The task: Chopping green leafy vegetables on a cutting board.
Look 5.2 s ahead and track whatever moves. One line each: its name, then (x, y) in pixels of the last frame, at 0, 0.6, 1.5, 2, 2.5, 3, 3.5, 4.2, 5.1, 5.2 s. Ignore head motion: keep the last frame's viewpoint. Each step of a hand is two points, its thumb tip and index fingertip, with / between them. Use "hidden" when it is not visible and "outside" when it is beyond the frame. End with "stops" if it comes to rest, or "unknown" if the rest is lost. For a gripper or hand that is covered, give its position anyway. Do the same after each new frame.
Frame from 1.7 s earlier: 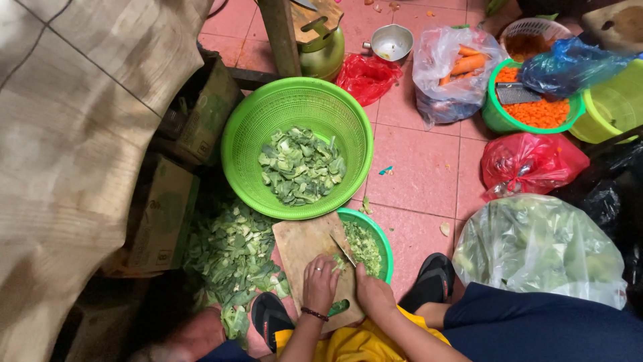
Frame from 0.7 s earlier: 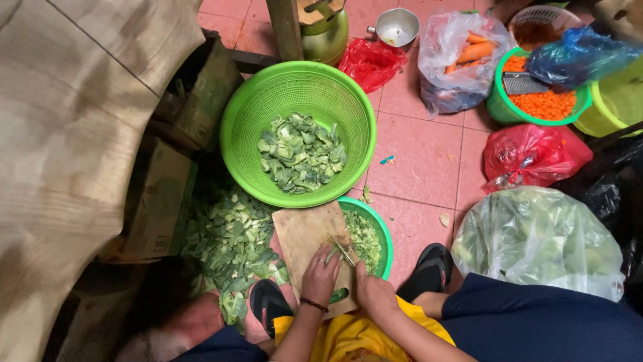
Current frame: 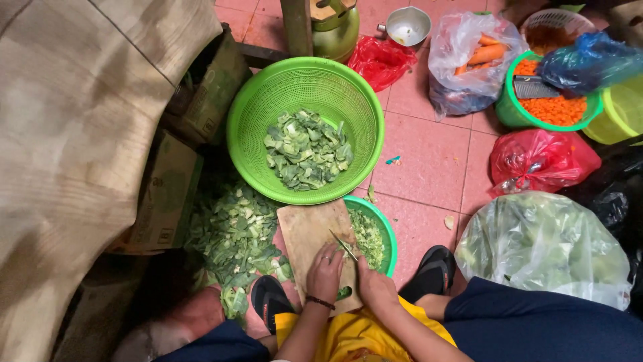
red-handled kitchen knife: (349, 251) (353, 259) (352, 263) (355, 254) (352, 258) (357, 262) (354, 260) stops
right hand: (368, 275)/(365, 264) (375, 284)/(371, 279) (370, 287)/(368, 275) (372, 279)/(372, 273) (372, 282)/(369, 274) (377, 285)/(373, 272) (375, 287)/(372, 278) (378, 290)/(374, 276) (366, 281)/(365, 277) (371, 286)/(369, 277)

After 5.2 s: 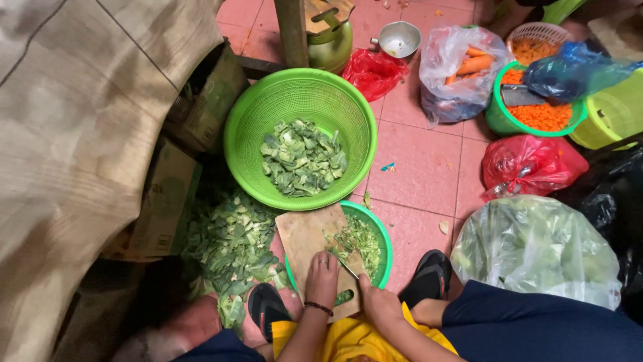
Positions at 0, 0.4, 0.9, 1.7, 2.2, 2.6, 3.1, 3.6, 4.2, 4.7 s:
red-handled kitchen knife: (350, 269) (357, 256) (353, 259) (350, 258) (361, 255) (354, 264) (357, 269) (354, 266) (361, 259) (344, 264)
right hand: (369, 291)/(366, 282) (373, 281)/(371, 274) (371, 284)/(369, 276) (368, 283)/(365, 274) (379, 281)/(376, 272) (377, 291)/(372, 279) (378, 292)/(375, 283) (374, 291)/(373, 283) (379, 285)/(376, 278) (363, 285)/(361, 278)

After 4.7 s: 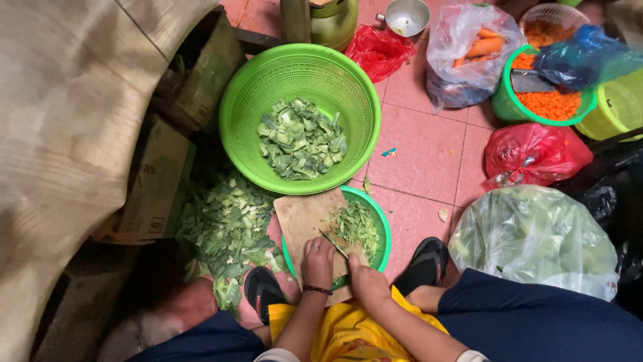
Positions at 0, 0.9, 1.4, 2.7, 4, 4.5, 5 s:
red-handled kitchen knife: (341, 250) (339, 249) (355, 248) (347, 255) (339, 253) (344, 260) (356, 254)
bunch of green leaves: (323, 242) (324, 242) (326, 245) (328, 243) (328, 248) (328, 248) (353, 230)
left hand: (333, 249)/(330, 246) (332, 247)/(328, 242) (335, 252)/(329, 248) (332, 250)/(332, 246) (327, 250)/(327, 251) (326, 248)/(326, 250) (305, 240)/(301, 230)
right hand: (359, 272)/(356, 265) (358, 270)/(355, 264) (375, 272)/(372, 263) (367, 279)/(364, 266) (358, 276)/(356, 267) (362, 281)/(362, 274) (377, 277)/(373, 266)

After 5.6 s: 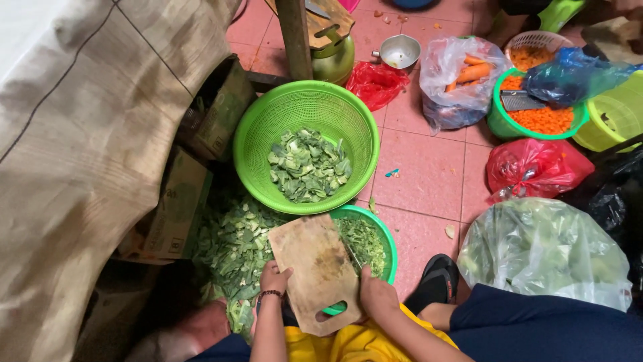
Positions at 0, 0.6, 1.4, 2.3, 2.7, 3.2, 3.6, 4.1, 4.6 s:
red-handled kitchen knife: (356, 260) (358, 268) (363, 265) (412, 265) (412, 263) (412, 256) (417, 251) (402, 258) (389, 220)
wooden cutting board with handle slot: (315, 274) (302, 278) (307, 280) (318, 277) (323, 280) (328, 271) stops
handful of green leaves: hidden hidden hidden hidden hidden hidden (296, 157) (293, 162) (288, 125)
left hand: (292, 268)/(284, 263) (281, 269)/(274, 253) (280, 271)/(278, 262) (346, 264)/(340, 238) (345, 270)/(334, 243) (324, 217)/(326, 208) (310, 165)/(301, 152) (301, 180)/(291, 165) (290, 139)/(282, 120)
right hand: (368, 282)/(369, 276) (369, 283)/(369, 277) (379, 285)/(381, 274) (424, 284)/(431, 274) (436, 276)/(434, 269) (440, 273)/(438, 258) (456, 267)/(438, 248) (435, 275)/(428, 256) (415, 228)/(412, 218)

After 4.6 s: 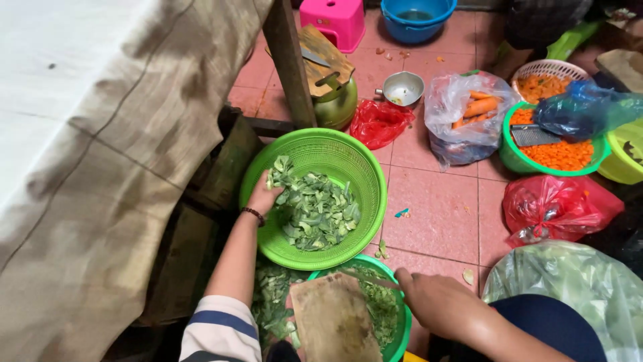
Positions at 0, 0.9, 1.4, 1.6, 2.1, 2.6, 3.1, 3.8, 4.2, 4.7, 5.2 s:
red-handled kitchen knife: (384, 284) (340, 196) (333, 196) (331, 198) (345, 192) (332, 193) (329, 193) (330, 197) (316, 208) (355, 177) (322, 208)
handful of green leaves: (280, 173) (308, 238) (305, 242) (302, 238) (303, 226) (308, 238) (307, 239) (310, 239) (313, 244) stops
left hand: (283, 188)/(275, 168) (312, 256)/(308, 221) (305, 231)/(301, 214) (292, 220)/(291, 208) (284, 207)/(274, 198) (309, 218)/(309, 205) (301, 217)/(306, 210) (309, 222)/(312, 214) (321, 240)/(327, 229) (326, 244)/(334, 237) (325, 236)/(331, 232)
right hand: (411, 294)/(409, 281) (325, 225)/(329, 218) (316, 227)/(315, 218) (314, 225)/(316, 211) (321, 216)/(328, 206) (312, 217)/(317, 199) (319, 226)/(320, 215) (333, 222)/(331, 213) (316, 224)/(322, 220) (338, 197)/(344, 202) (332, 225)/(336, 215)

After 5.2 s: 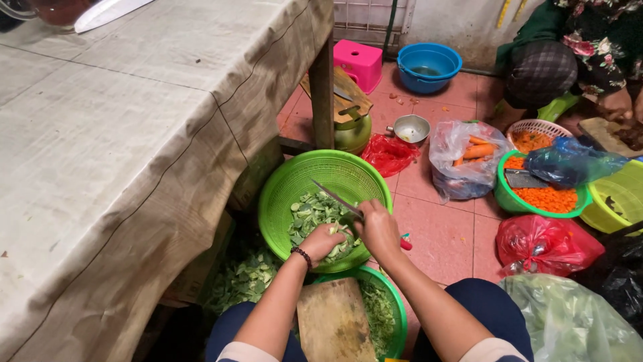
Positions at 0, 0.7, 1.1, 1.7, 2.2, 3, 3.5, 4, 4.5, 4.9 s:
red-handled kitchen knife: (350, 207) (339, 210) (338, 215) (380, 188) (358, 195) (356, 195) (351, 197) (350, 197) (352, 196) (362, 194)
handful of green leaves: (340, 241) (337, 240) (336, 236) (339, 230) (334, 225) (337, 228) (333, 223) (335, 226) stops
left hand: (345, 237)/(350, 234) (337, 237)/(337, 232) (345, 238)/(340, 235) (338, 223)/(334, 215) (327, 211)/(333, 201) (335, 211)/(340, 207) (329, 210)/(330, 203) (333, 219)/(330, 201) (344, 225)/(337, 212) (329, 204)/(331, 200)
right hand: (357, 222)/(361, 214) (332, 231)/(342, 226) (339, 225)/(344, 223) (372, 199)/(377, 201) (356, 210)/(361, 202) (346, 212)/(350, 210) (344, 218)/(344, 209) (349, 220)/(351, 209) (349, 214)/(348, 211) (352, 212)/(357, 211)

